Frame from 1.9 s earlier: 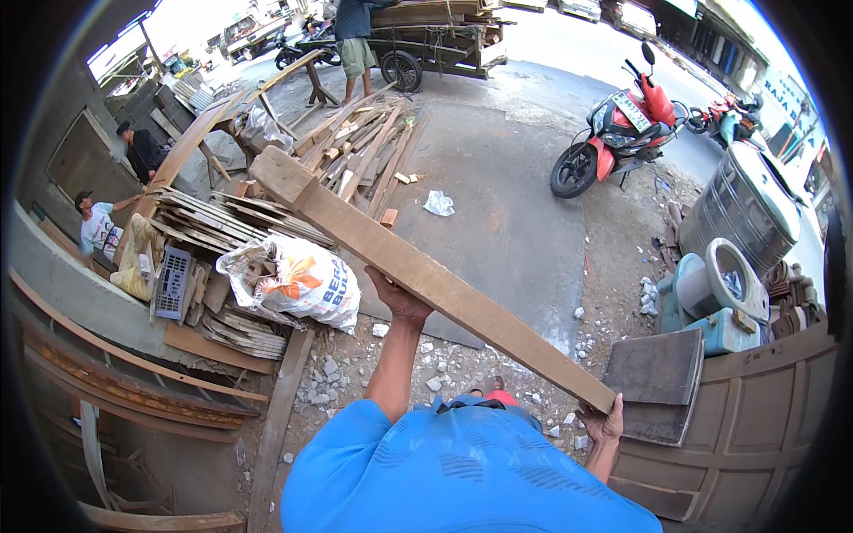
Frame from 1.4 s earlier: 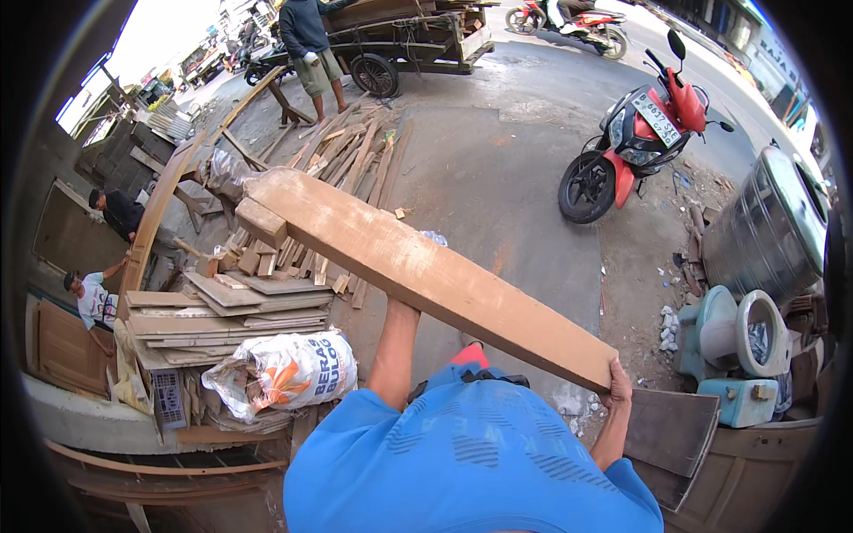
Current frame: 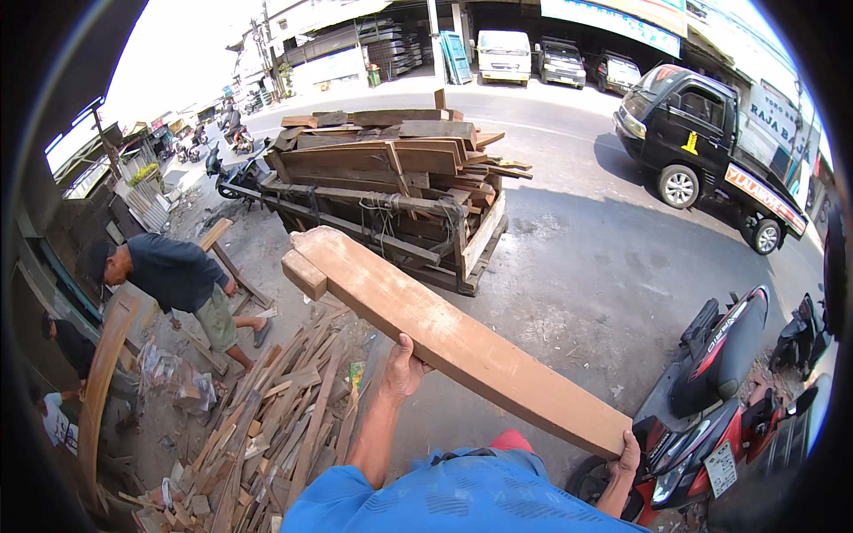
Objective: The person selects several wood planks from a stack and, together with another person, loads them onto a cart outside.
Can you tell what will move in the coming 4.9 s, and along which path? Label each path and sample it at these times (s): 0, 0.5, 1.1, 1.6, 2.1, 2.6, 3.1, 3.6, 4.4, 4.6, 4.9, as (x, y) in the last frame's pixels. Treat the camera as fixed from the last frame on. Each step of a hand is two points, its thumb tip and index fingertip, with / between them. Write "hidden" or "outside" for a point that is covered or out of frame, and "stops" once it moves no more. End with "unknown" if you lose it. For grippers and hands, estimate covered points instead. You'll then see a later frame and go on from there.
light brown beam with a tenon end: (453, 341) (433, 188) (403, 79) (385, 103) (413, 93) hidden hidden hidden hidden hidden hidden
left hand: (401, 338)/(428, 328) (396, 194)/(407, 194) (351, 81)/(355, 82) (343, 183)/(343, 184) (425, 286)/(422, 290) (492, 309)/(489, 311) (533, 433)/(519, 427) unknown
right hand: (625, 432)/(618, 425) (605, 261)/(599, 255) (513, 103)/(516, 103) (447, 107)/(460, 105) (467, 141)/(474, 141) (461, 415)/(458, 429) (499, 482)/(494, 482) outside unknown

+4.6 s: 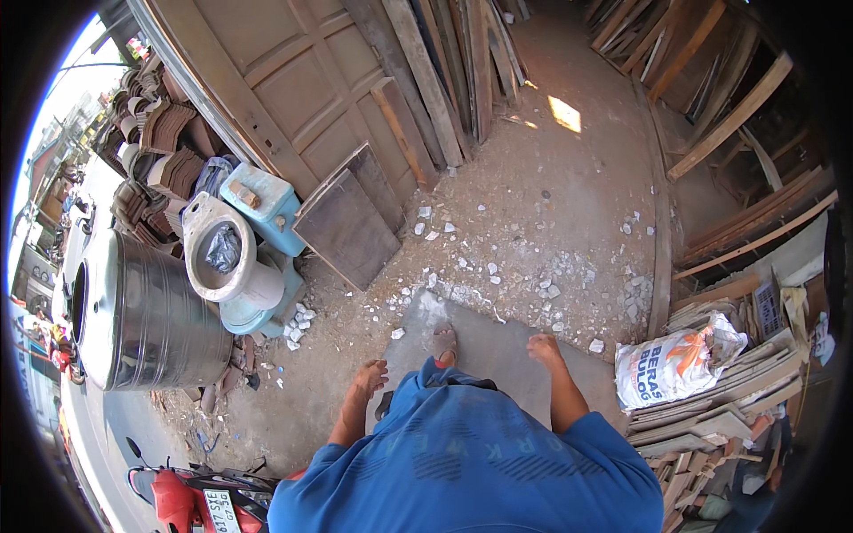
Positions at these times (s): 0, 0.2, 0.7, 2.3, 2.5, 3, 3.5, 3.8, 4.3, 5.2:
dark brown beam with a mortise hole: (404, 133) (404, 133) (404, 133) (453, 145) (455, 142) (507, 133) (569, 136) (603, 129) (625, 104) (623, 68)
left hand: (387, 359)/(387, 361) (414, 263)/(414, 266) (429, 152)/(410, 143) (462, 125)/(467, 115) (460, 124)/(451, 109) (502, 93)/(503, 92) (533, 100)/(525, 102) (515, 96)/(509, 102) (561, 42)/(556, 44) (582, 19)/(579, 20)
right hand: (531, 341)/(529, 342) (540, 354)/(537, 359) (560, 266)/(561, 270) (466, 138)/(461, 149) (466, 130)/(459, 140) (518, 118)/(509, 122) (583, 117)/(575, 116) (616, 119)/(610, 119) (632, 100)/(628, 97) (629, 62)/(625, 61)

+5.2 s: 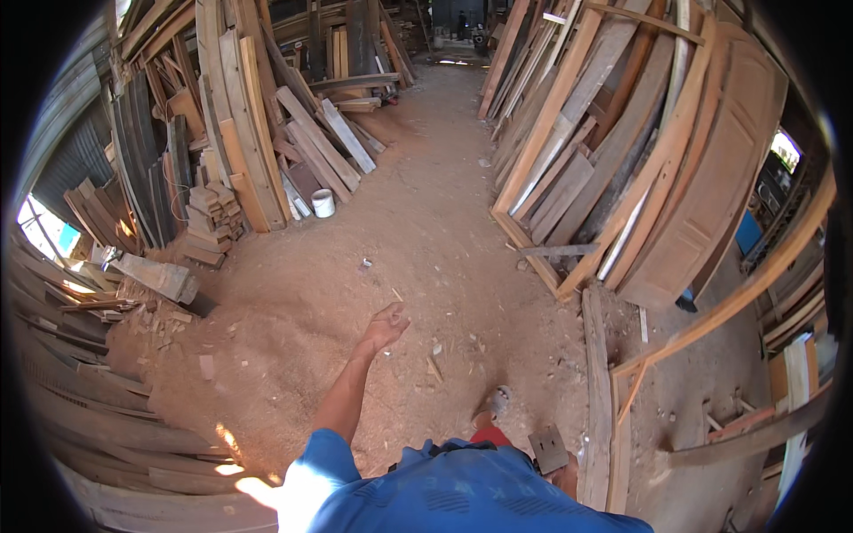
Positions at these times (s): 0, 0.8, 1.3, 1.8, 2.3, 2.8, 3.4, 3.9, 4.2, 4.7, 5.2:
dark brown beam with a mortise hole: (548, 449) (516, 280) (482, 207) (436, 158) (429, 171) (435, 152) (433, 155) (438, 158) (431, 156) (389, 198) (373, 249)
left hand: (405, 320)/(401, 309) (373, 300)/(370, 306) (413, 176)/(408, 179) (434, 148)/(427, 160) (443, 169)/(436, 168) (453, 144)/(452, 143) (425, 144)/(433, 155) (431, 151)/(439, 157) (434, 158)/(433, 169) (423, 250)/(425, 253) (383, 277)/(364, 276)
right hand: (568, 449)/(554, 442) (532, 276)/(523, 277) (488, 202)/(480, 202) (444, 159)/(437, 165) (440, 174)/(440, 186) (442, 156)/(440, 164) (439, 156)/(435, 164) (439, 156)/(437, 163) (423, 151)/(425, 157) (391, 191)/(388, 196) (374, 189)/(358, 209)

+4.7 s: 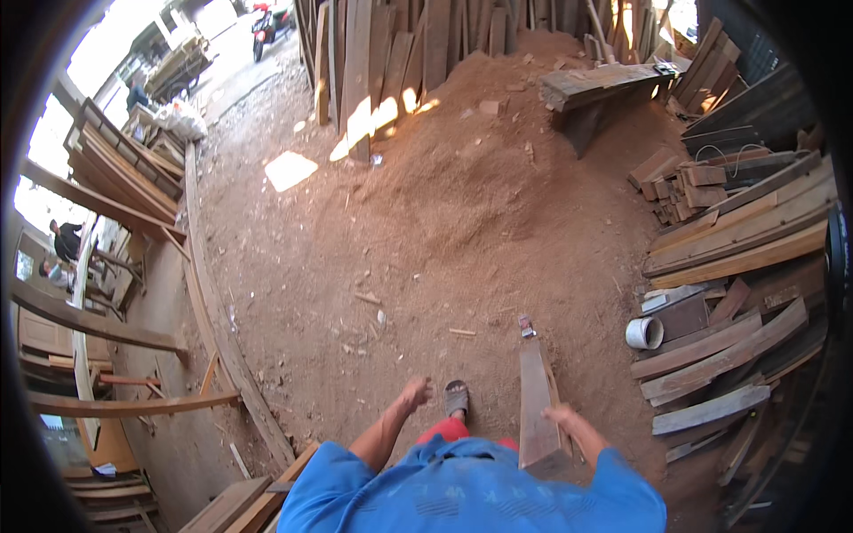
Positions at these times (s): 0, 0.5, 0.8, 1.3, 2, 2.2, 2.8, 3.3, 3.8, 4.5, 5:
dark brown beam with a mortise hole: (537, 404) (418, 283) (343, 230) (239, 182) (175, 122) (187, 114) (192, 88) (190, 78) (196, 66) (196, 62) (194, 57)
left hand: (427, 375)/(431, 380) (401, 284)/(422, 269) (330, 247)/(339, 233) (235, 190)/(244, 177) (155, 127)/(161, 126) (148, 141)/(150, 144) (165, 113)/(166, 114) (164, 106)/(165, 109) (176, 86)/(178, 86) (176, 82)/(179, 84) (178, 70)/(180, 71)
right hand: (540, 412)/(544, 408) (478, 334)/(464, 289) (408, 240)/(387, 211) (344, 118)/(352, 118) (263, 78)/(260, 92) (251, 70)/(253, 78) (239, 46)/(240, 52) (220, 47)/(221, 51) (229, 35)/(230, 40) (217, 39)/(219, 42) (219, 36)/(219, 39)

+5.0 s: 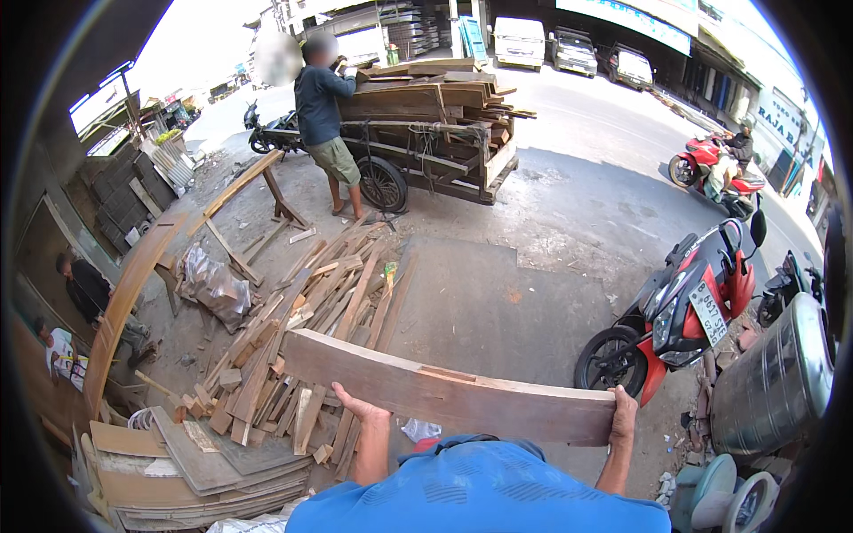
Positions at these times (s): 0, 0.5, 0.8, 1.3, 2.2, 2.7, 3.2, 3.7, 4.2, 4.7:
dark brown beam with a mortise hole: (446, 397) (441, 251) (446, 186) (454, 119) (438, 76) (436, 68) (434, 55) (439, 51) (450, 59) (457, 66)
left hand: (333, 385)/(348, 365) (345, 280)/(355, 272) (373, 187)/(384, 185) (409, 113)/(410, 118) (403, 76)/(408, 80) (397, 72)/(399, 75) (399, 52)/(401, 61) (405, 53)/(409, 58) (427, 58)/(425, 52) (428, 64)/(428, 56)
right hand: (621, 385)/(609, 392) (544, 217)/(543, 220) (546, 181)/(546, 187) (547, 123)/(544, 129) (518, 71)/(521, 76) (515, 63)/(517, 67) (508, 50)/(508, 54) (496, 41)/(497, 46) (495, 51)/(501, 56) (499, 55)/(506, 58)

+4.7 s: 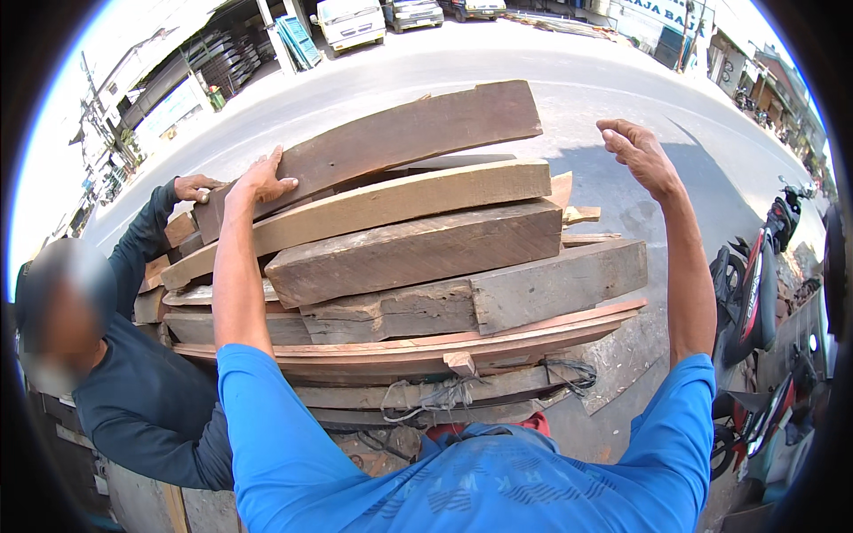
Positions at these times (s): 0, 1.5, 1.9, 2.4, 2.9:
left hand: (294, 178)/(278, 145) (600, 388)/(588, 392) (662, 457)/(650, 458) (656, 527)/(652, 518) outside
right hand: (605, 132)/(601, 128) (621, 502)/(614, 503) (576, 531)/(567, 532) outside unknown

